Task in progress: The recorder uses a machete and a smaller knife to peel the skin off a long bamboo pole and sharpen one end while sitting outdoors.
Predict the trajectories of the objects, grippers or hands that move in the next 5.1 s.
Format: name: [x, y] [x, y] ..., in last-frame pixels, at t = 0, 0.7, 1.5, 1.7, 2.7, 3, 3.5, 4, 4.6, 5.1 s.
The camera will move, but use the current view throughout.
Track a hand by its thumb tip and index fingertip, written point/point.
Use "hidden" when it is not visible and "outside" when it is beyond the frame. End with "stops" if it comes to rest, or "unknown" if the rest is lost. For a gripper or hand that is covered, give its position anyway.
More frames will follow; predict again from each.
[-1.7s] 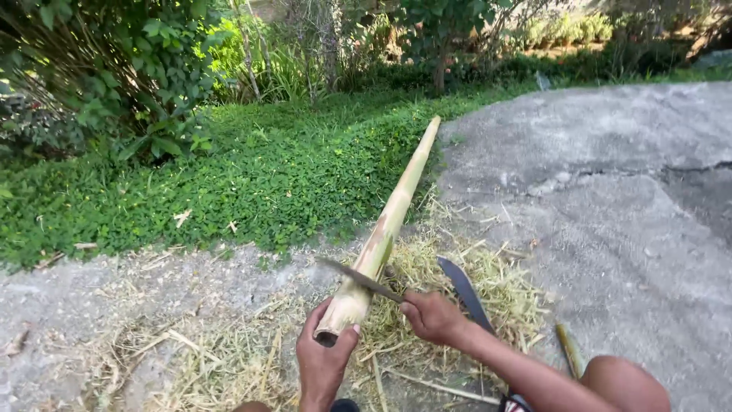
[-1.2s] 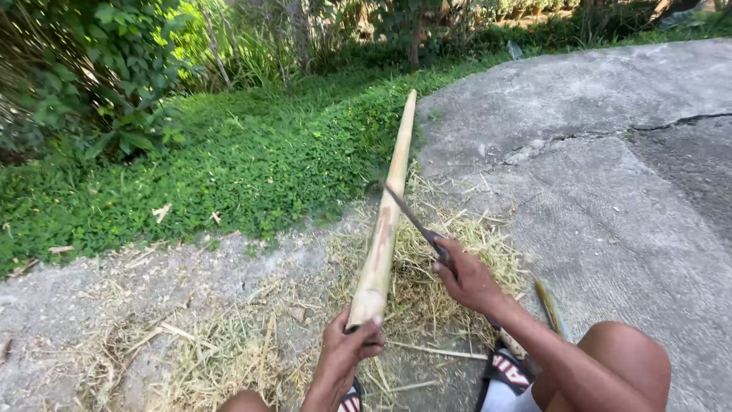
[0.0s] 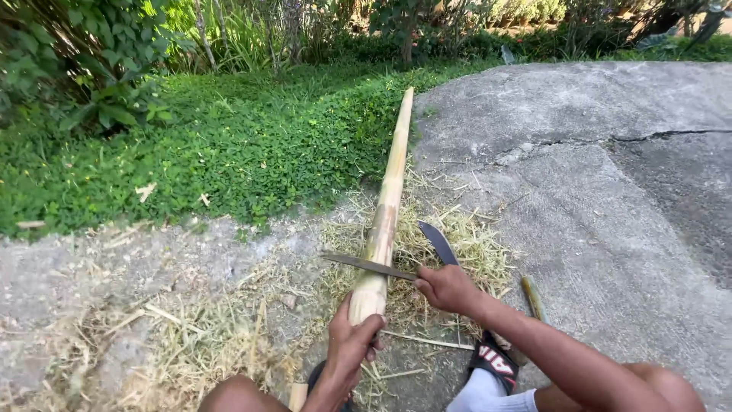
long peeled bamboo pole: [389, 206] [385, 206] [378, 208] [384, 207] [381, 205] [382, 206] [381, 207] [381, 210] [379, 214] [373, 210]
small narrow-bladed knife: [381, 269] [403, 227] [359, 282] [380, 259] [386, 260] [388, 249] [366, 278] [390, 250] [401, 214] [364, 280]
left hand: [381, 324]/[353, 290] [374, 327]/[352, 290] [359, 316]/[341, 290] [371, 323]/[348, 291] [370, 317]/[350, 289] [370, 322]/[344, 291] [366, 329]/[341, 298] [365, 330]/[341, 297] [366, 337]/[338, 305] [353, 329]/[330, 300]
right hand: [415, 278]/[423, 283] [425, 246]/[431, 261] [400, 299]/[412, 303] [411, 279]/[424, 288] [412, 281]/[421, 292] [418, 272]/[427, 287] [407, 290]/[417, 292] [414, 263]/[420, 276] [424, 245]/[430, 250] [399, 292]/[411, 294]

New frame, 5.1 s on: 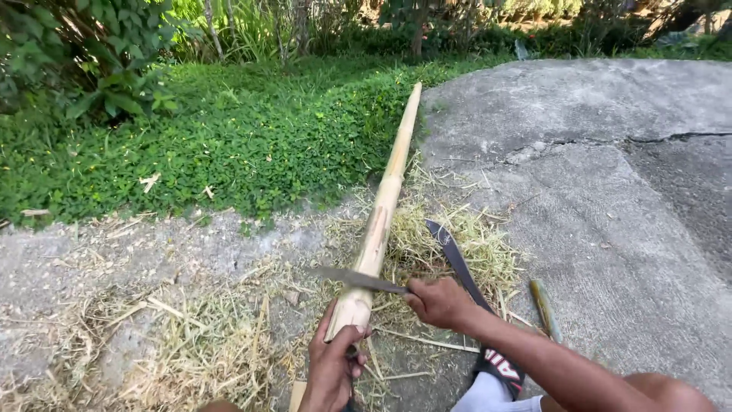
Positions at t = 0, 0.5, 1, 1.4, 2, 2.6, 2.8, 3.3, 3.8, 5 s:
small narrow-bladed knife: [371, 282] [401, 226] [377, 258] [409, 213] [369, 286] [392, 255] [377, 277] [392, 247] [376, 279] [359, 277]
left hand: [358, 333]/[335, 302] [361, 338]/[333, 305] [360, 337]/[333, 306] [355, 337]/[332, 304] [349, 330]/[348, 308] [345, 335]/[345, 312] [343, 330]/[346, 310] [351, 332]/[347, 308] [338, 327]/[346, 313] [339, 319]/[351, 312]
right hand: [406, 295]/[418, 297] [424, 245]/[431, 264] [415, 274]/[421, 275] [431, 247]/[431, 260] [410, 318]/[412, 299] [420, 275]/[433, 282] [409, 297]/[422, 297] [419, 274]/[430, 277] [413, 298]/[420, 300] [402, 309]/[415, 303]

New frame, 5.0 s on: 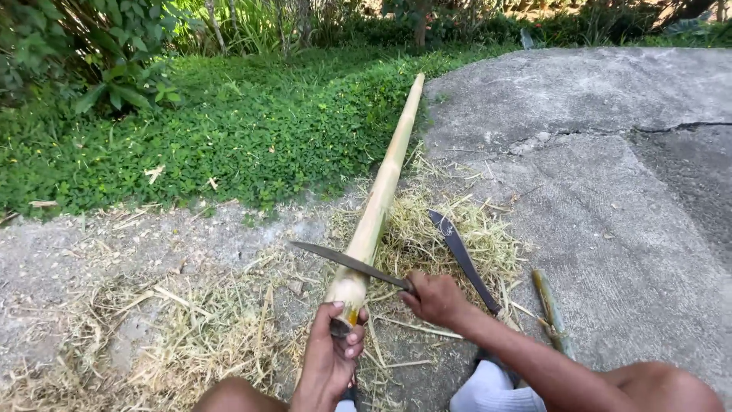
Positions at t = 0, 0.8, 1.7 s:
small narrow-bladed knife: [359, 265] [373, 256] [402, 229]
right hand: [402, 296]/[415, 290] [404, 281]/[419, 285] [418, 263]/[430, 264]

